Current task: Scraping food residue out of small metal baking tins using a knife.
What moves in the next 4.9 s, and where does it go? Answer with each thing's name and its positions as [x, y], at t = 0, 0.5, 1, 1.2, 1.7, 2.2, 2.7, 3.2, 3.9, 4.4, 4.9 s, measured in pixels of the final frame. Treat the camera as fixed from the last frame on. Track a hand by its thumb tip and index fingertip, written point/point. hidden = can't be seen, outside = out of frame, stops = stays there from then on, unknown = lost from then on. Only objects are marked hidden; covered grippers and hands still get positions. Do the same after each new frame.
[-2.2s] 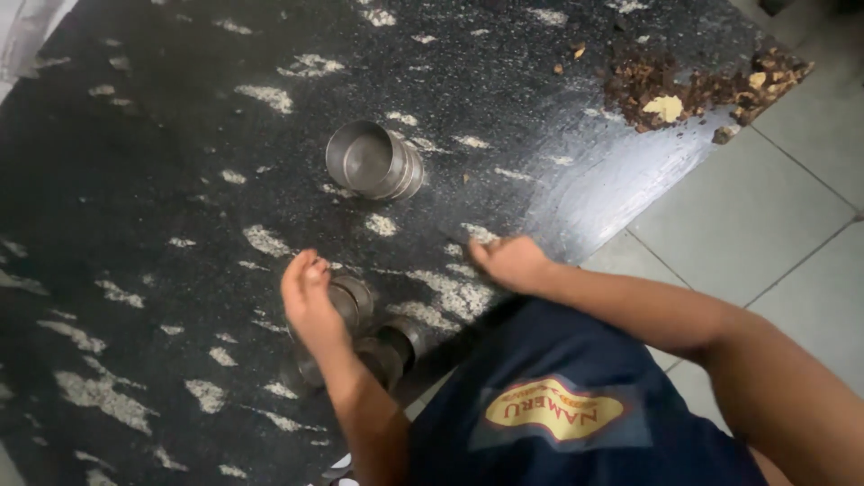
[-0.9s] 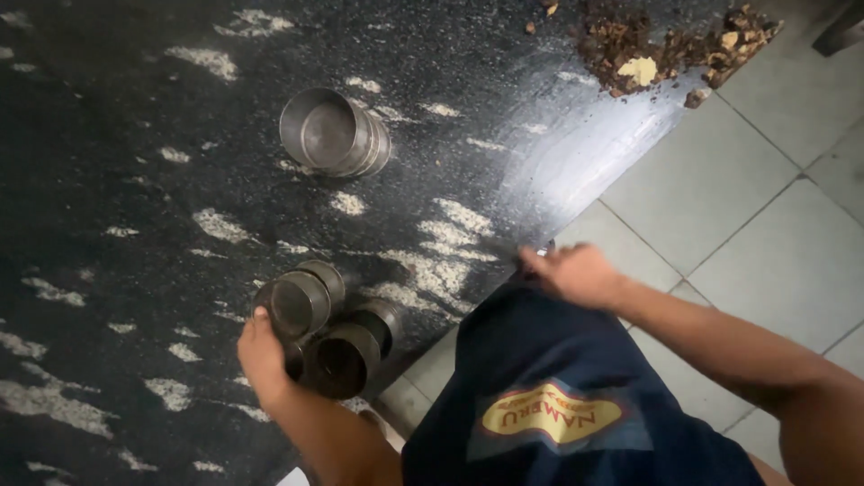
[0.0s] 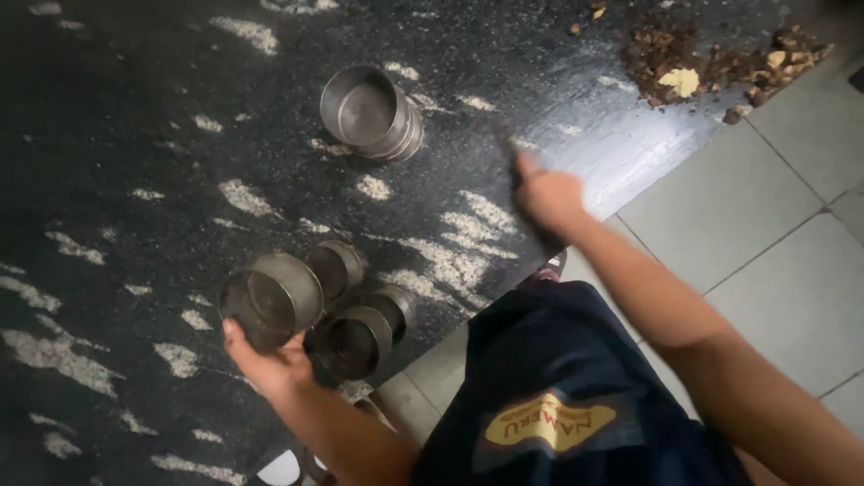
small round metal baking tin: [271, 302] [459, 241] [586, 243] [578, 247] [596, 243] [604, 249] [622, 235] [608, 236] [617, 183] [612, 180] [609, 182]
black-handled knife: [516, 151] [638, 225] [731, 161] [720, 179] [686, 279] [716, 341] [732, 359] [749, 301] [580, 206] [585, 198] [588, 197]
left hand: [224, 328]/[238, 294] [318, 263]/[323, 245] [406, 243]/[414, 227] [403, 247]/[408, 234] [447, 226]/[447, 213] [524, 229]/[520, 221] [526, 227]/[520, 218] [524, 213]/[511, 200] [604, 169]/[602, 143] [607, 170]/[604, 143] [598, 174]/[594, 145]
right hand: [522, 193]/[521, 160] [663, 251]/[656, 218] [731, 171]/[719, 185] [725, 186]/[709, 202] [682, 282]/[676, 299] [714, 340]/[708, 354] [728, 368]/[724, 381] [744, 301]/[736, 317] [594, 198]/[607, 200] [596, 200]/[602, 213] [580, 192]/[585, 220]

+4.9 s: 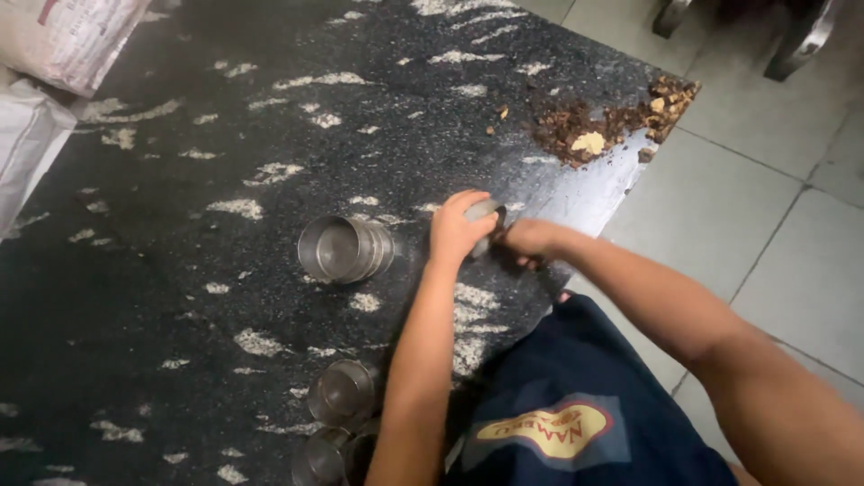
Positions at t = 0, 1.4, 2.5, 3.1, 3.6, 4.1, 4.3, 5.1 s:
small round metal baking tin: [485, 224] [469, 237] [462, 233] [462, 228] [468, 234] [469, 230] [471, 232] [462, 239]
black-handled knife: [499, 236] [483, 266] [490, 224] [484, 252] hidden hidden hidden [486, 228]
left hand: [492, 217]/[482, 194] [475, 220]/[460, 206] [471, 234]/[451, 211] [469, 232]/[448, 209] [476, 231]/[461, 210] [473, 229]/[458, 208] [473, 230]/[457, 209] [472, 246]/[449, 222]
right hand: [492, 234]/[505, 257] [497, 242]/[509, 246] [497, 250]/[506, 248] [493, 238]/[509, 245] [480, 268]/[503, 280] [475, 256]/[493, 272] [484, 248]/[495, 271] [487, 261]/[500, 257]

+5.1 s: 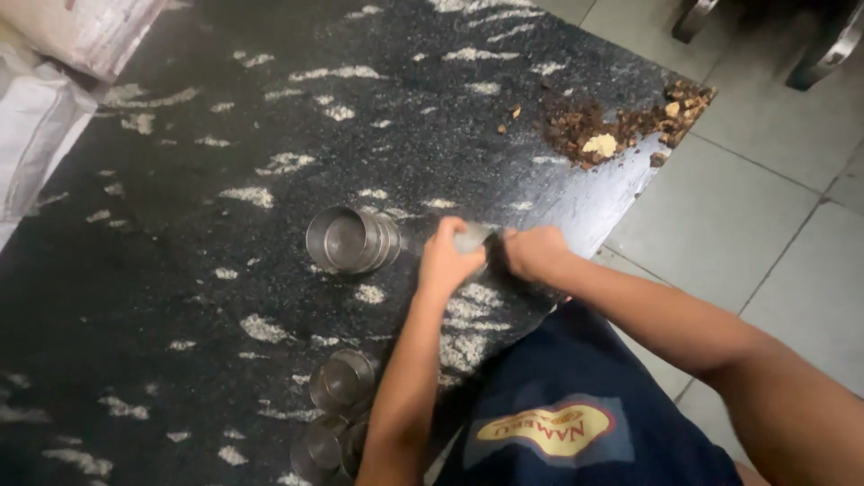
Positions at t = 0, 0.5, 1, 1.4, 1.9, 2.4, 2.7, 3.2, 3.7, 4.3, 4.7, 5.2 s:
black-handled knife: [498, 235] [495, 245] [492, 254] [494, 250] [497, 243] [500, 236] [502, 236] [486, 274] [506, 239] [501, 247] [498, 252] [496, 263]
left hand: [484, 251]/[462, 226] [481, 238]/[464, 219] [473, 236]/[458, 218] [484, 233]/[470, 216] [485, 231]/[471, 216] [488, 236]/[477, 218] [488, 236]/[477, 217] [481, 245]/[461, 223] [483, 244]/[467, 224] [486, 242]/[468, 225] [480, 245]/[461, 225] [484, 244]/[470, 222]
right hand: [498, 267]/[511, 264] [495, 269]/[509, 282] [506, 247]/[516, 248] [495, 263]/[500, 274] [497, 252]/[506, 271] [487, 271]/[503, 287] [492, 272]/[510, 286] [502, 263]/[510, 259] [502, 276]/[502, 287] [493, 277]/[518, 293] [498, 254]/[513, 265] [493, 280]/[518, 295]

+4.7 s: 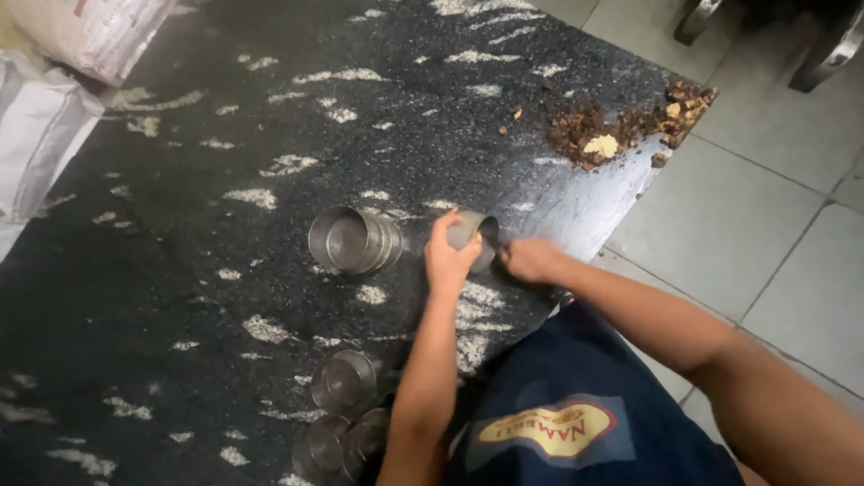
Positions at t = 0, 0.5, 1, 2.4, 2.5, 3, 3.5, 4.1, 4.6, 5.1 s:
small round metal baking tin: [474, 239] [479, 237] [482, 238] [478, 251] [478, 257] [486, 241] [472, 233] [455, 223] [454, 214] [450, 220]
black-handled knife: [499, 248] [497, 259] [495, 270] [498, 257] [502, 255] [492, 254] [482, 253] [524, 272] [511, 234] [535, 247]
left hand: [481, 240]/[462, 220] [485, 239]/[472, 218] [481, 239]/[462, 210] [481, 255]/[467, 227] [480, 253]/[464, 235] [487, 253]/[475, 230] [471, 227]/[454, 213] [452, 223]/[432, 211] [471, 229]/[451, 212] [465, 239]/[445, 216]
right hand: [499, 249]/[514, 261] [494, 276]/[519, 291] [502, 254]/[515, 261] [496, 278]/[512, 294] [511, 266]/[522, 265] [496, 280]/[518, 297] [506, 290]/[492, 249] [540, 284]/[521, 269] [528, 279]/[503, 250] [542, 275]/[542, 257]

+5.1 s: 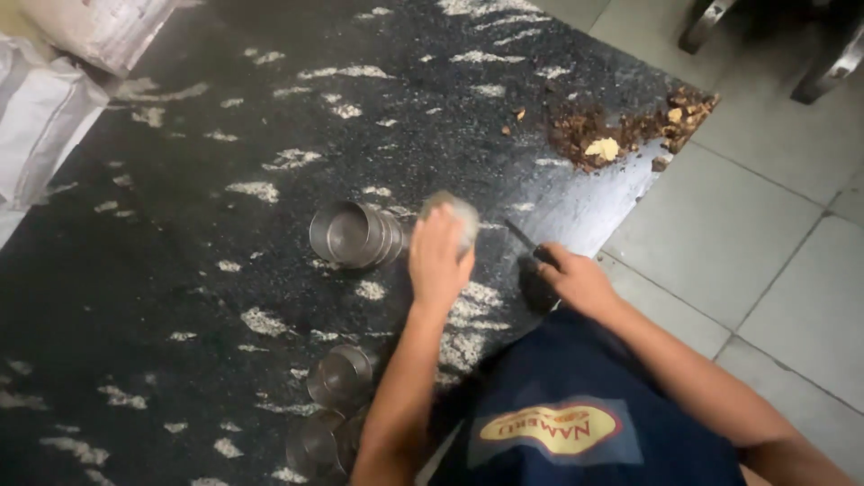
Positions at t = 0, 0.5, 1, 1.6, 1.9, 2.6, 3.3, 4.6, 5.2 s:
small round metal baking tin: [451, 223] [456, 223] [484, 249] [483, 239] [480, 244] [480, 276] [482, 263] [484, 273] [490, 273]
black-handled knife: [535, 250] [538, 243] [498, 259] [504, 258] [509, 258] [501, 292] [503, 282] [507, 295] [496, 294]
left hand: [466, 242]/[446, 219] [447, 244]/[421, 227] [469, 258]/[457, 228] [471, 257]/[445, 229] [484, 270]/[455, 227] [477, 270]/[470, 239] [473, 267]/[453, 237] [481, 274]/[468, 239] [483, 269]/[477, 240]
right hand: [541, 278]/[541, 260] [541, 270]/[547, 249] [519, 288]/[499, 253] [520, 274]/[493, 235] [514, 298]/[489, 258] [518, 314]/[489, 270] [519, 291]/[498, 254] [524, 307]/[502, 257] [527, 323]/[484, 283]

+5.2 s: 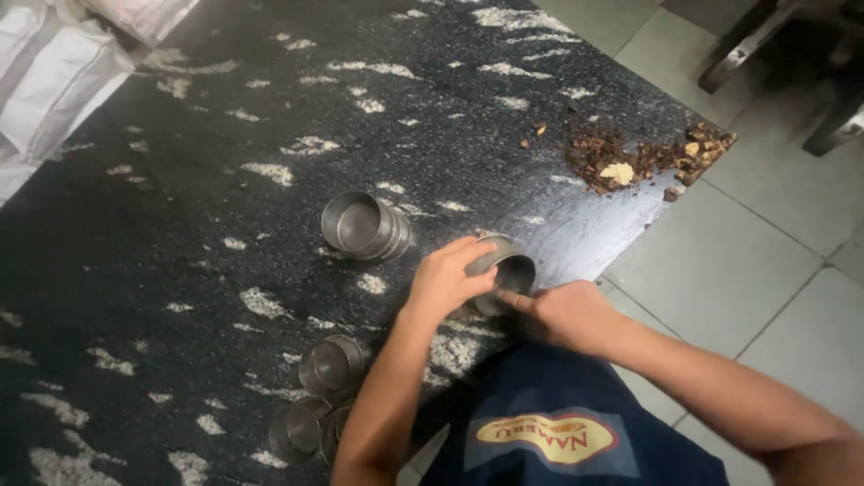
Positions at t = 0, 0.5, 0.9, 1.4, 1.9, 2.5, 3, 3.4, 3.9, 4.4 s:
small round metal baking tin: [501, 274] [469, 241] [485, 259] [487, 223] [488, 220] [476, 207] [496, 211] [460, 198] [436, 296] [459, 325]
black-handled knife: [504, 296] [541, 306] [586, 260] [550, 265] [519, 282] [552, 263] [525, 251] [546, 263] [534, 264] hidden
left hand: [495, 270]/[491, 240] [474, 245]/[448, 214] [484, 291]/[487, 252] [493, 249]/[461, 203] [491, 253]/[469, 212] [480, 239]/[453, 206] [504, 248]/[469, 203] [462, 234]/[425, 195] [450, 241]/[469, 194] [463, 259]/[485, 227]
right hand: [533, 327]/[493, 284] [541, 315]/[541, 317] [581, 278]/[582, 293] [551, 292]/[553, 276] [531, 288]/[512, 270] [554, 287]/[541, 263] [531, 286]/[523, 253] [548, 279]/[546, 253] [542, 269]/[532, 261] [549, 241]/[564, 248]

